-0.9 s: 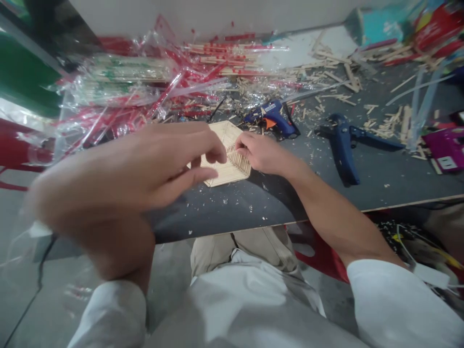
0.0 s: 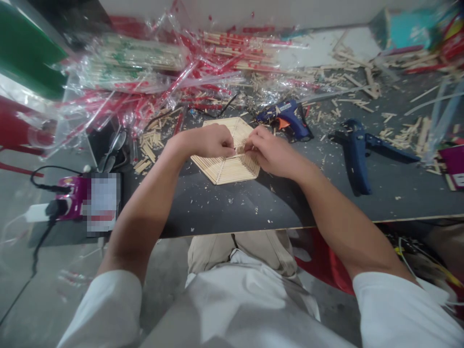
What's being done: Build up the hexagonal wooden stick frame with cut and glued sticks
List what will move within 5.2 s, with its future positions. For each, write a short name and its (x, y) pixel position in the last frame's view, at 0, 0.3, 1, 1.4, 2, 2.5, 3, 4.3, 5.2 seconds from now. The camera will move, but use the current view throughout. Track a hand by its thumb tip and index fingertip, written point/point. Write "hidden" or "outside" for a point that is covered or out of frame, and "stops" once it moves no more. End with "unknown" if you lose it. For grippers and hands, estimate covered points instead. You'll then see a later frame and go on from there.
right hand: (249, 154)/(246, 153) (248, 154)/(246, 154) (248, 156)/(246, 156) (249, 155)/(246, 157) (241, 157)/(239, 158) (241, 156)/(239, 158) (241, 157)/(241, 158) stops

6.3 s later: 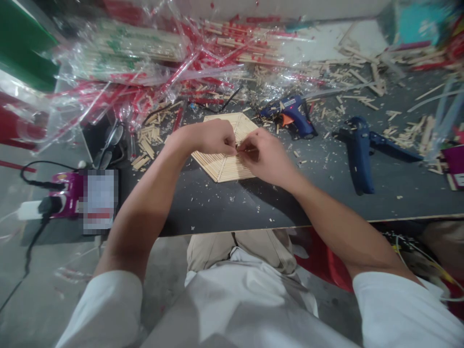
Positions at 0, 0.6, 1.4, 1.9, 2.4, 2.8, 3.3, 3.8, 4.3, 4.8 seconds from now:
right hand: (243, 154)/(240, 154) (239, 153)/(237, 154) (246, 143)/(243, 145) (245, 145)/(243, 146) (246, 145)/(243, 146) (242, 147)/(239, 147) (241, 151)/(238, 148) (237, 152)/(236, 151) (238, 151)/(235, 151) (345, 140)/(349, 125)

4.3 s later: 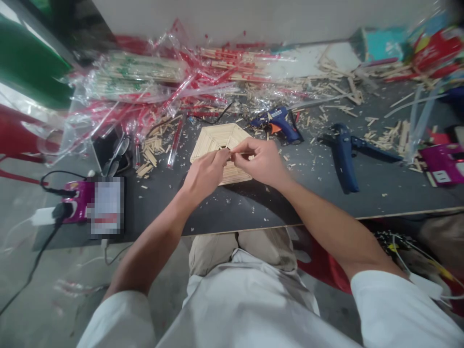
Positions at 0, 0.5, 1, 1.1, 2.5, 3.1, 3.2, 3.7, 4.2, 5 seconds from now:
blue cutting pliers: (347, 151) (347, 151) (356, 152) (356, 153) (251, 172) (250, 172) (250, 171) (250, 172) (247, 169) (223, 183)
small wooden stick: (231, 153) (228, 150) (227, 151) (226, 152) (234, 154) (233, 154) (232, 154) (233, 154) (231, 155) (206, 171)
left hand: (224, 158)/(228, 159) (225, 155)/(227, 156) (221, 152)/(223, 153) (220, 151)/(222, 152) (234, 161)/(233, 162) (231, 159)/(232, 162) (231, 158)/(232, 161) (231, 158)/(230, 163) (228, 159)/(231, 163) (201, 184)/(195, 199)
right hand: (232, 157)/(229, 157) (329, 145)/(331, 132) (353, 161)/(373, 149) (359, 159)/(379, 147) (250, 190)/(247, 179) (250, 190)/(245, 179) (250, 189)/(245, 177) (250, 190)/(243, 179) (250, 183)/(255, 198) (228, 189)/(244, 198)

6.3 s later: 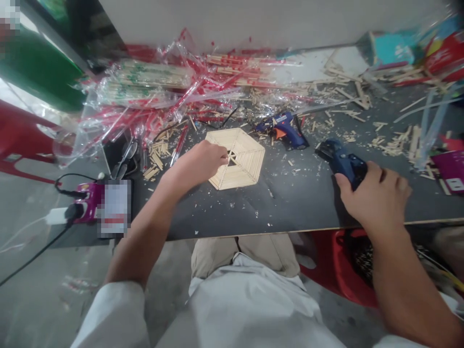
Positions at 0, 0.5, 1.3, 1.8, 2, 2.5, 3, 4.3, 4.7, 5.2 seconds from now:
blue hot glue gun with orange trigger: (285, 125) (285, 125) (285, 125) (285, 125) (285, 125) (285, 125) (285, 125) (285, 121) (280, 122) (280, 112)
small wooden stick: hidden hidden (226, 149) (236, 157) (236, 157) (236, 159) (237, 158) hidden (240, 151) (228, 143)
right hand: (336, 176)/(367, 163) (269, 151)/(268, 139) (239, 155)/(242, 158) (239, 160)/(240, 163) (239, 161)/(241, 164) (239, 163)/(238, 166) (241, 160)/(239, 164) (287, 127)/(294, 123) (271, 137)/(283, 130) (268, 131)/(276, 125)

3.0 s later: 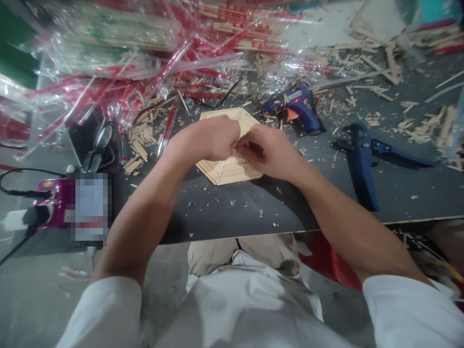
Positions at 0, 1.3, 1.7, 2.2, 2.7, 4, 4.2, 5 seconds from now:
blue hot glue gun with orange trigger: (297, 104) (296, 99) (290, 100) (293, 85) (274, 96) (277, 94) (276, 94) (268, 101)
small wooden stick: (236, 146) hidden (242, 138) (226, 127) (229, 128) (224, 123) stops
left hand: (228, 154)/(222, 157) (231, 156)/(226, 158) (241, 139)/(238, 144) (224, 124)/(221, 127) (225, 133)/(226, 136) (224, 123)/(219, 128) (227, 118)/(216, 127) (227, 119)/(217, 128)
right hand: (242, 148)/(240, 154) (296, 107)/(306, 102) (277, 120)/(292, 110) (275, 112)/(285, 103) (268, 121)/(272, 114) (270, 119)/(275, 113) (271, 119)/(271, 111) (261, 125)/(267, 119)

